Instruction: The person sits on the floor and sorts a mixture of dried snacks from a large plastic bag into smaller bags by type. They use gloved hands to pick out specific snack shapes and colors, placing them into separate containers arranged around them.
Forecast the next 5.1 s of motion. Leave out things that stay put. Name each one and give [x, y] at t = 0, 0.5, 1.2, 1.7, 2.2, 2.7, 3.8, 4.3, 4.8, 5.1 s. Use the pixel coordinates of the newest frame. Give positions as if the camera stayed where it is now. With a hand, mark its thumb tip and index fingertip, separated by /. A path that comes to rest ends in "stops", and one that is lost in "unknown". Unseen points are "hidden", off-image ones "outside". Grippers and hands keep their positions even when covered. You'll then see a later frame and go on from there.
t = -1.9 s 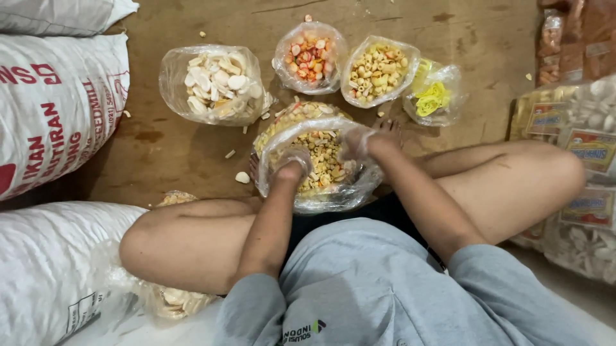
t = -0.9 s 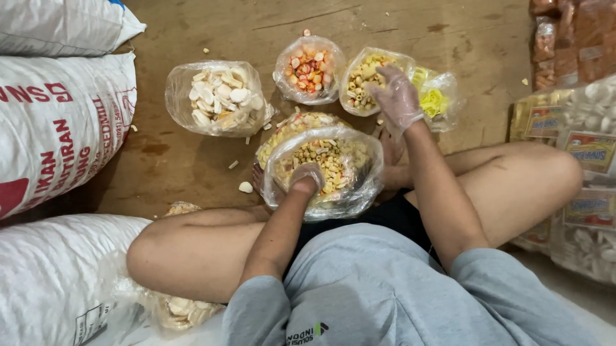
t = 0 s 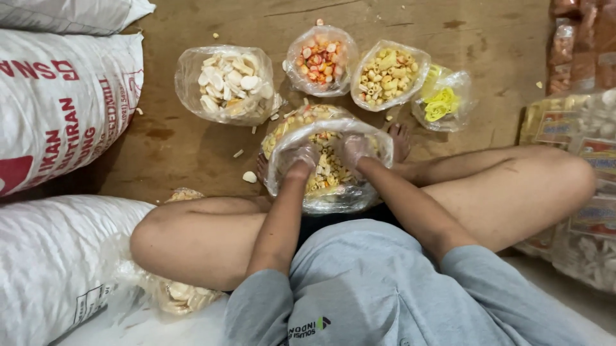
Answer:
left hand: [315, 153]/[312, 153] [309, 146]/[309, 144] [307, 140]/[306, 136] [307, 143]/[306, 143] [308, 141]/[304, 133] [338, 141]/[330, 141] [370, 126]/[370, 125] [329, 154]/[322, 146] [318, 153]/[315, 158] [316, 157]/[315, 161]
right hand: [336, 142]/[340, 149] [335, 153]/[340, 147] [327, 152]/[340, 147] [332, 143]/[335, 141] [336, 143]/[341, 151] [385, 90]/[382, 91] [375, 120]/[373, 103] [366, 119]/[361, 113] [343, 161]/[342, 147] [347, 161]/[350, 156]

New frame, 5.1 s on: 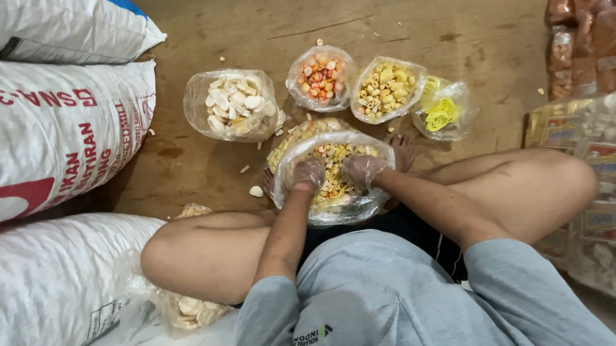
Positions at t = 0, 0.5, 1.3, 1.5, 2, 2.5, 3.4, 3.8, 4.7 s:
left hand: [318, 170]/[317, 175] [319, 175]/[317, 173] [323, 154]/[315, 152] [322, 156]/[315, 153] [318, 179]/[312, 174] [306, 190]/[301, 186] [317, 200]/[309, 197] [343, 202]/[333, 196] [322, 170]/[320, 176]
right hand: [349, 174]/[352, 169] [344, 179]/[347, 172] [339, 169]/[343, 156] [352, 174]/[351, 155] [373, 220]/[368, 204] [385, 205]/[386, 198] [382, 210]/[377, 204] [363, 214]/[362, 199] [333, 173]/[339, 172]

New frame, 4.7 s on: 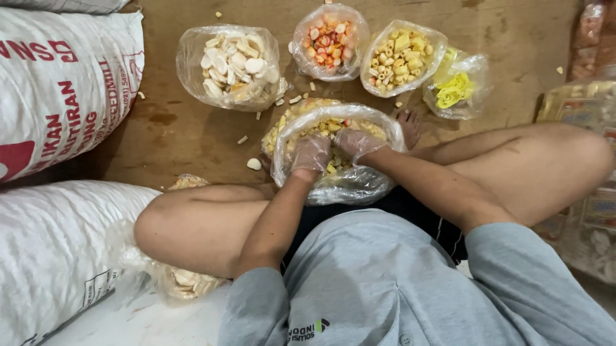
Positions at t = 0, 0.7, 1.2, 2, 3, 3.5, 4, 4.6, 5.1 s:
pale yellow snack piece: hidden hidden hidden hidden hidden [342, 131] [392, 63] hidden hidden
left hand: [323, 142]/[320, 148] [321, 143]/[323, 147] [341, 138]/[344, 138] [319, 143]/[313, 139] [335, 148]/[332, 148] [346, 135]/[349, 127] [388, 70]/[390, 54] [332, 140]/[326, 150] [328, 135]/[326, 134]
right hand: [333, 146]/[340, 145] [379, 98]/[384, 76] [397, 65]/[396, 52] [388, 67]/[397, 41] [336, 127]/[337, 131] [333, 143]/[346, 140] [392, 97]/[397, 86] [376, 80]/[379, 68] [338, 140]/[342, 135]

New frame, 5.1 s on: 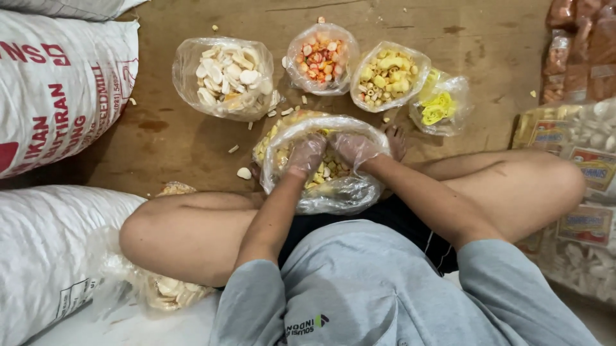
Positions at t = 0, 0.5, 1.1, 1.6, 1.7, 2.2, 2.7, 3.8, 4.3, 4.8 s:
small orange snack piece: hidden [329, 135] [310, 104] hidden hidden hidden hidden hidden hidden hidden
white cracker piece: hidden hidden [329, 144] [327, 148] [327, 147] [326, 105] hidden hidden hidden hidden
left hand: [321, 147]/[318, 146] [342, 140]/[342, 140] [309, 99]/[312, 97] [329, 95]/[323, 82] [334, 102]/[331, 92] [324, 110]/[324, 105] [277, 90]/[267, 80] [308, 151]/[301, 150] [343, 112]/[342, 103] [319, 101]/[322, 103]
right hand: [330, 151]/[334, 147] [323, 147]/[325, 143] [333, 137]/[329, 141] [330, 144]/[329, 142] [331, 143]/[329, 141] [343, 108]/[337, 109] [327, 154]/[323, 144] [340, 135]/[347, 145] [339, 140]/[343, 150] [336, 142]/[342, 144]

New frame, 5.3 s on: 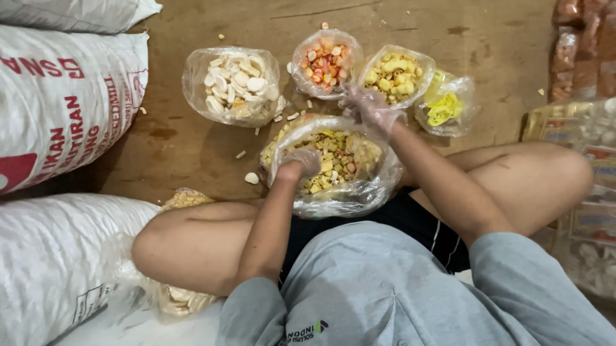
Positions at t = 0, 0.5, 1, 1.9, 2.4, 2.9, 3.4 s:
yellow-orange round snack piece: hidden hidden hidden [330, 149] [329, 107] [332, 101] [334, 82]
left hand: [320, 170]/[318, 174] [297, 154]/[296, 155] [294, 146]/[294, 148] [331, 153]/[327, 153] [330, 112]/[330, 108] [336, 108]/[334, 113] [332, 87]/[323, 83]
right hand: [350, 92]/[348, 88] [348, 164]/[356, 170] [361, 135]/[363, 132] [346, 164]/[346, 159] [339, 176]/[338, 170] [362, 102]/[354, 112] [368, 90]/[361, 112]

